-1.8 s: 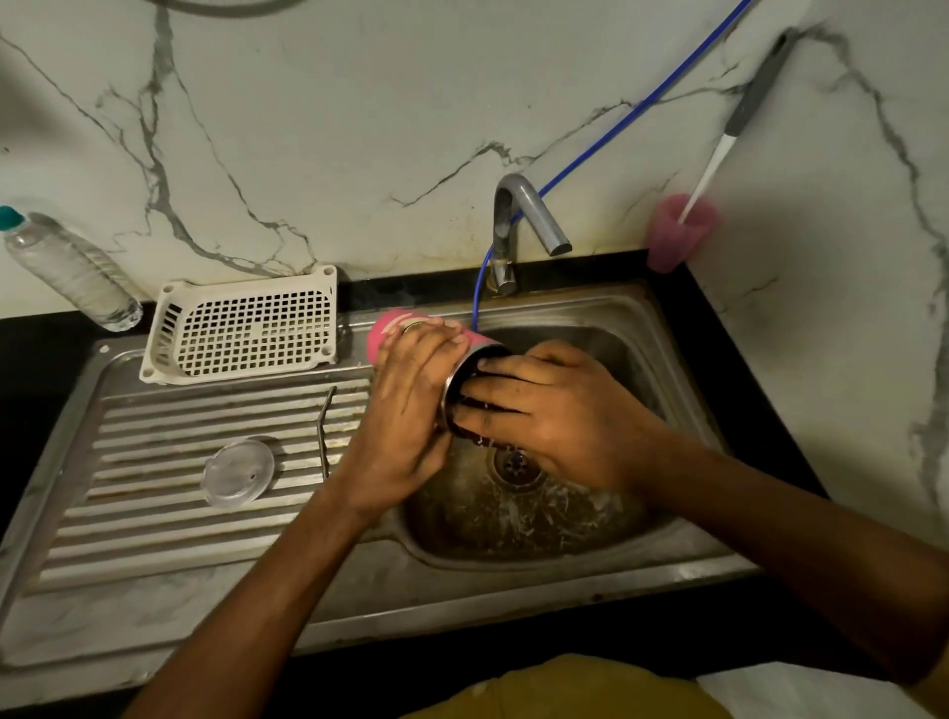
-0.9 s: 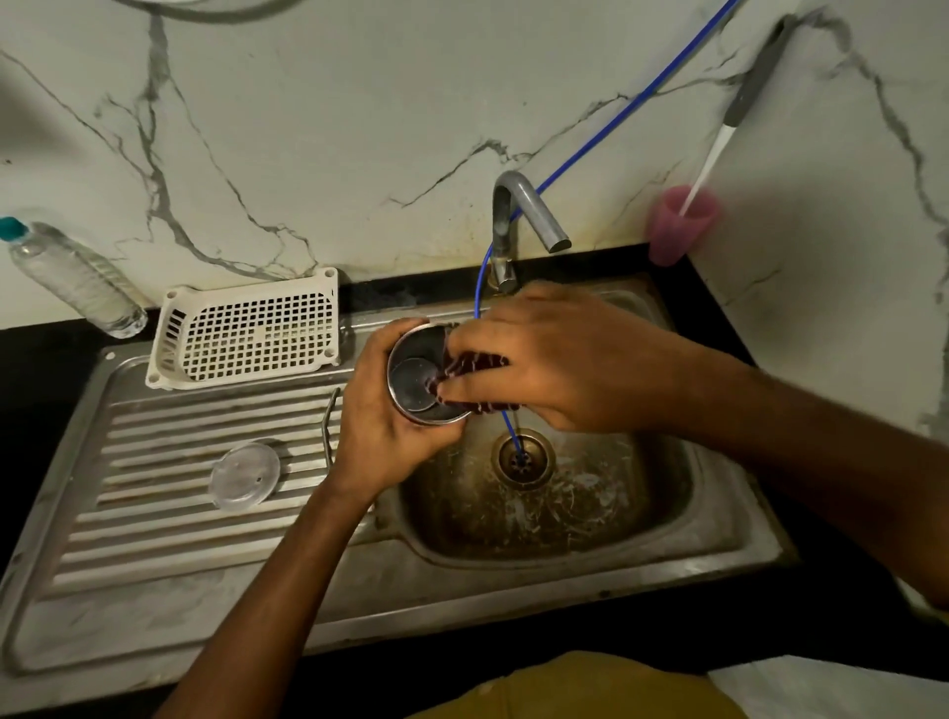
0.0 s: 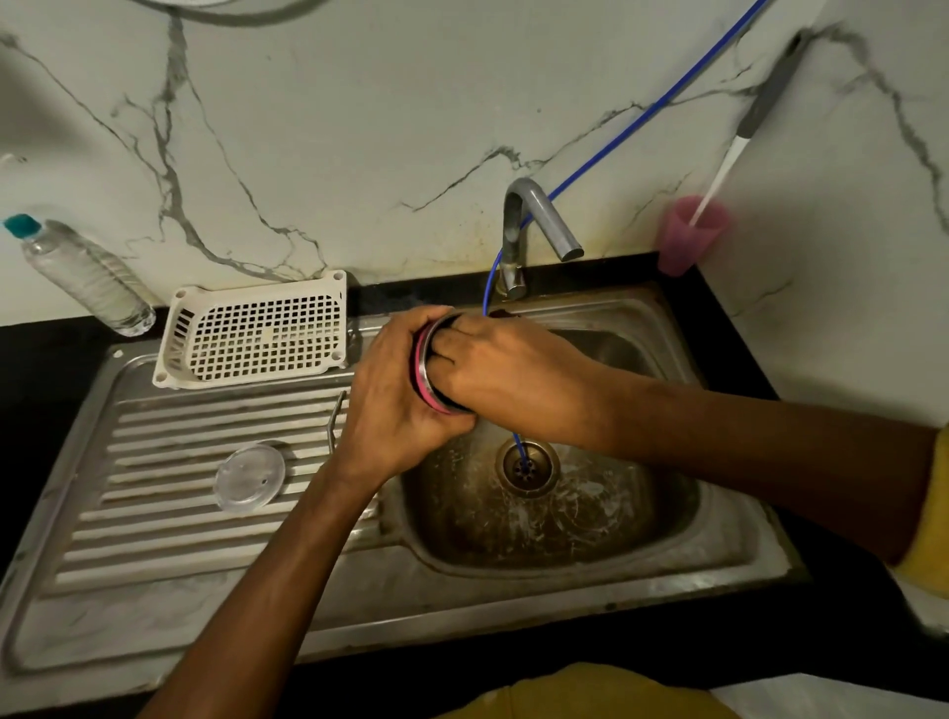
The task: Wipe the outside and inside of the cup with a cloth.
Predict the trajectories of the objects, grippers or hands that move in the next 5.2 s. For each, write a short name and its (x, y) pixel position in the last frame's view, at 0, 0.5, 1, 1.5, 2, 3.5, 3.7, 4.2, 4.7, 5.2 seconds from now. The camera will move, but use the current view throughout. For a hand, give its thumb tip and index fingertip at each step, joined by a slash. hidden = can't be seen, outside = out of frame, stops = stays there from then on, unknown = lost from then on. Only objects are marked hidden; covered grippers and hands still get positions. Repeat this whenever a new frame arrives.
pink steel tumbler cup: (427, 366) (452, 370) (421, 367) (436, 372) (467, 377) (497, 389) (489, 381) (427, 367) (442, 371) (436, 380)
dark maroon checkered cloth: (443, 371) (485, 389) (485, 367) (461, 385) (482, 371) (525, 390) (526, 377) (470, 357) (468, 386) (497, 405)
left hand: (480, 408)/(448, 306) (509, 397)/(476, 315) (484, 404)/(430, 314) (493, 412)/(454, 321) (518, 403)/(490, 324) (550, 423)/(522, 335) (539, 411)/(512, 324) (486, 409)/(452, 307) (484, 402)/(477, 315) (497, 399)/(484, 339)
right hand: (459, 367)/(435, 364) (468, 387)/(469, 392) (497, 334)/(492, 310) (453, 395)/(442, 365) (464, 363)/(460, 346) (509, 379)/(514, 394) (511, 387)/(500, 369) (505, 400)/(479, 370) (486, 405)/(461, 370) (481, 373)/(465, 363)

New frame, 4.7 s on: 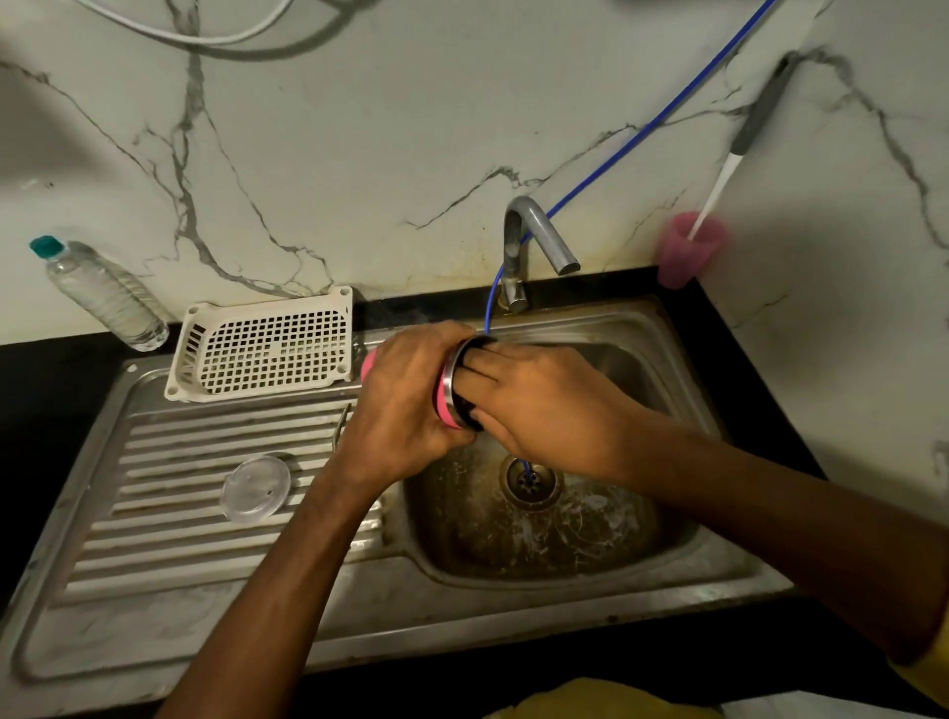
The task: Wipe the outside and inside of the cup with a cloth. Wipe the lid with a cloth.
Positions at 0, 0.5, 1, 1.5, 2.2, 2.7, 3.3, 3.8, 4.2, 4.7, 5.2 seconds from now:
pink steel tumbler cup: (442, 383) (436, 391) (416, 378) (419, 380) (189, 450) (117, 496) stops
dark maroon checkered cloth: (467, 397) (495, 416) (507, 335) (449, 386) (419, 426) (329, 461) (337, 477) (385, 495) (420, 491) (535, 432) (617, 410)
clear round plastic lid: (257, 489) (257, 489) (257, 489) (257, 489) (257, 489) (257, 489) (257, 489) (258, 487) (276, 491) (466, 438) (539, 436)
left hand: (482, 413)/(475, 329) (495, 410)/(482, 351) (450, 415)/(405, 331) (459, 406)/(450, 334) (236, 462)/(155, 410) (156, 503)/(72, 469) (168, 538)/(138, 518) (287, 519)/(253, 469) (313, 523)/(261, 460) (517, 475)/(454, 381) (578, 477)/(525, 382)
right hand: (484, 416)/(460, 382) (479, 385)/(465, 375) (533, 332)/(531, 285) (462, 390)/(436, 364) (432, 409)/(420, 397) (339, 444)/(329, 438) (344, 458)/(337, 444) (392, 474)/(388, 459) (429, 472)/(424, 451) (526, 433)/(533, 395) (594, 427)/(606, 369)

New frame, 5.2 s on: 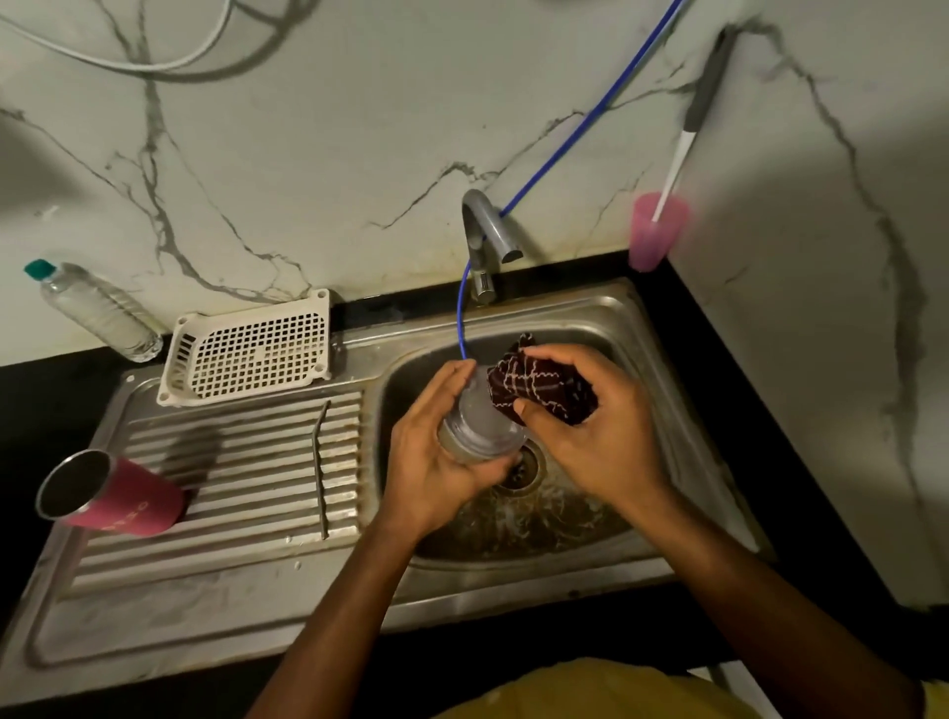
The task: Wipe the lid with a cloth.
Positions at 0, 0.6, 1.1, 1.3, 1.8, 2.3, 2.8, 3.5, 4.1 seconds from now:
dark maroon checkered cloth: (540, 385) (500, 382) (483, 413) (497, 399) (464, 380) (430, 393) (460, 320) (497, 321) (463, 323)
clear round plastic lid: (482, 417) (462, 405) (449, 390) (450, 395) (428, 404) (404, 402) (424, 390) stops
left hand: (516, 453)/(465, 366) (502, 442)/(456, 345) (491, 439)/(447, 339) (483, 447)/(443, 347) (464, 443)/(422, 346) (450, 440)/(409, 341) (457, 438)/(403, 338) (459, 433)/(405, 334) (448, 445)/(386, 354)
right hand: (517, 403)/(529, 347) (487, 401)/(487, 348) (467, 445)/(458, 384) (486, 425)/(478, 374) (450, 403)/(442, 352) (410, 423)/(404, 371) (444, 344)/(443, 297) (472, 331)/(489, 286) (441, 335)/(446, 292)

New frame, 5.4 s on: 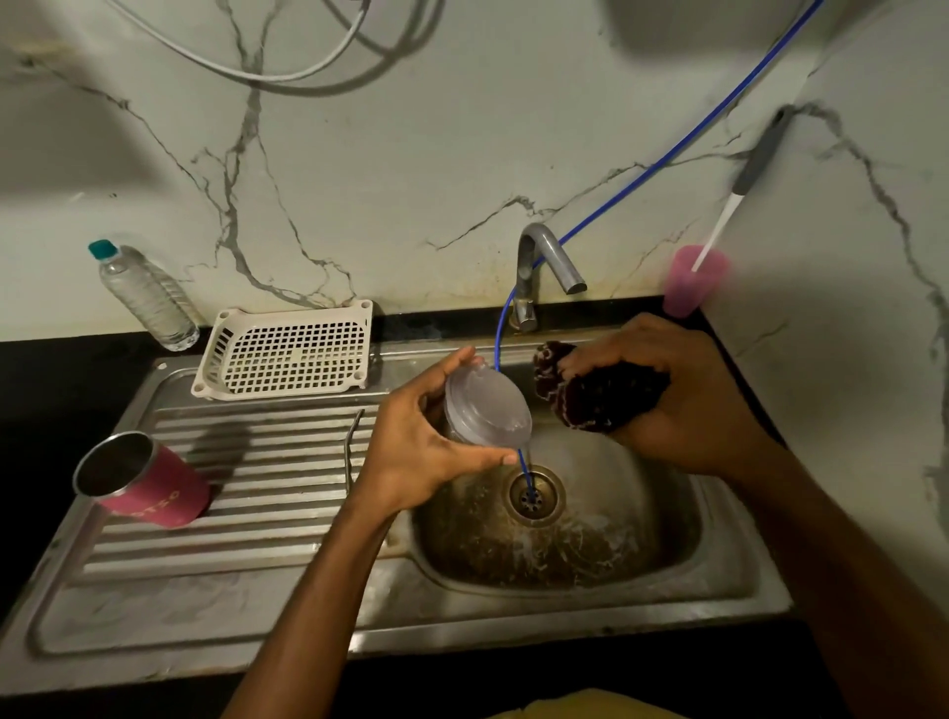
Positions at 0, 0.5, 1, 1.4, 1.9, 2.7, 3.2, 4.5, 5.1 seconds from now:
dark maroon checkered cloth: (598, 390) (553, 432) (550, 419) (565, 417) (530, 376) (554, 360) (534, 346) (520, 427) (535, 371)
clear round plastic lid: (488, 408) (488, 421) (483, 414) (482, 402) (497, 414) (489, 406) (492, 406) (451, 398) (487, 416)
left hand: (513, 463)/(469, 352) (520, 477)/(481, 364) (517, 463)/(468, 364) (516, 448)/(453, 354) (538, 459)/(493, 354) (524, 456)/(464, 344) (520, 459)/(465, 349) (496, 436)/(432, 355) (507, 476)/(460, 367)
right hand: (576, 414)/(567, 361) (550, 455)/(524, 418) (537, 447)/(531, 404) (541, 430)/(539, 399) (511, 395)/(510, 351) (535, 379)/(532, 335) (521, 359)/(509, 326) (525, 439)/(495, 421) (528, 386)/(519, 342)

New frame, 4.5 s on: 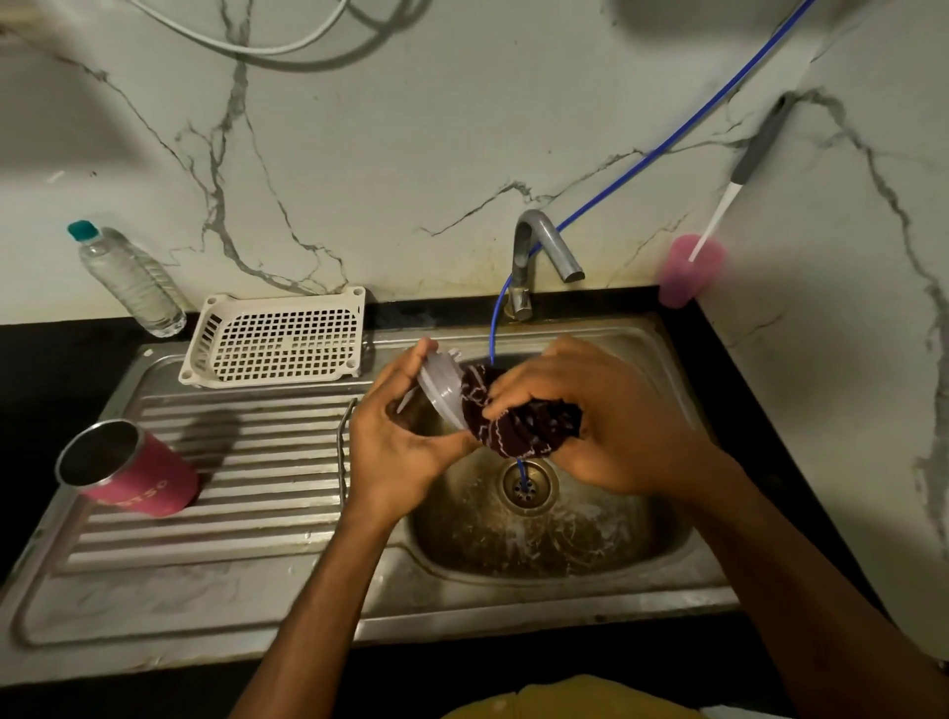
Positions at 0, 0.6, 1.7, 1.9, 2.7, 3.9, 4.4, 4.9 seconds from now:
dark maroon checkered cloth: (517, 417) (533, 360) (493, 416) (476, 432) (471, 448) (436, 446) (455, 402) (436, 422)
clear round plastic lid: (446, 387) (484, 405) (468, 446) (465, 464) hidden (431, 395) (399, 406) (418, 395)
left hand: (492, 426)/(427, 343) (503, 466)/(456, 356) (445, 406)/(479, 404) (445, 409)/(489, 416) (433, 395)/(462, 397) (394, 373)/(422, 380) (352, 360)/(390, 373) (383, 356)/(424, 371)
right hand: (522, 429)/(492, 410) (525, 375)/(517, 330) (487, 439)/(473, 396) (480, 453)/(463, 420) (482, 492)/(450, 429) (436, 448)/(419, 428) (457, 415)/(425, 381) (443, 446)/(402, 407)

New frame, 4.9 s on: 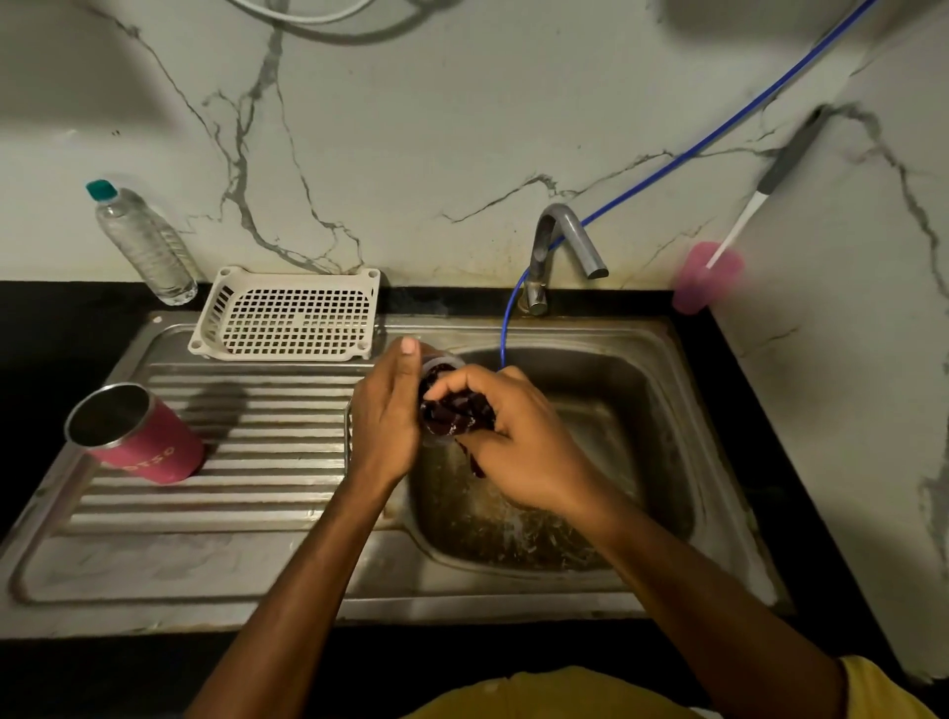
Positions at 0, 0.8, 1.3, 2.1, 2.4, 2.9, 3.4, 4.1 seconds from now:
dark maroon checkered cloth: (457, 408) (487, 381) (466, 411) (517, 388) (582, 384) (485, 396) (473, 429) (502, 392)
clear round plastic lid: (440, 379) (458, 398) (443, 373) (431, 374) (431, 368) (465, 357) (467, 374) (478, 368)
left hand: (410, 338)/(446, 356) (443, 332)/(440, 373) (439, 332)/(436, 353) (408, 327)/(418, 347) (392, 339)/(408, 338) (452, 356)/(452, 338) (465, 368)/(467, 343) (482, 360)/(478, 334)
right hand: (462, 432)/(424, 390) (507, 403)/(486, 405) (468, 437)/(448, 393) (515, 383)/(481, 358) (585, 369)/(558, 344) (474, 397)/(471, 363) (478, 459)/(454, 416) (522, 458)/(504, 400)

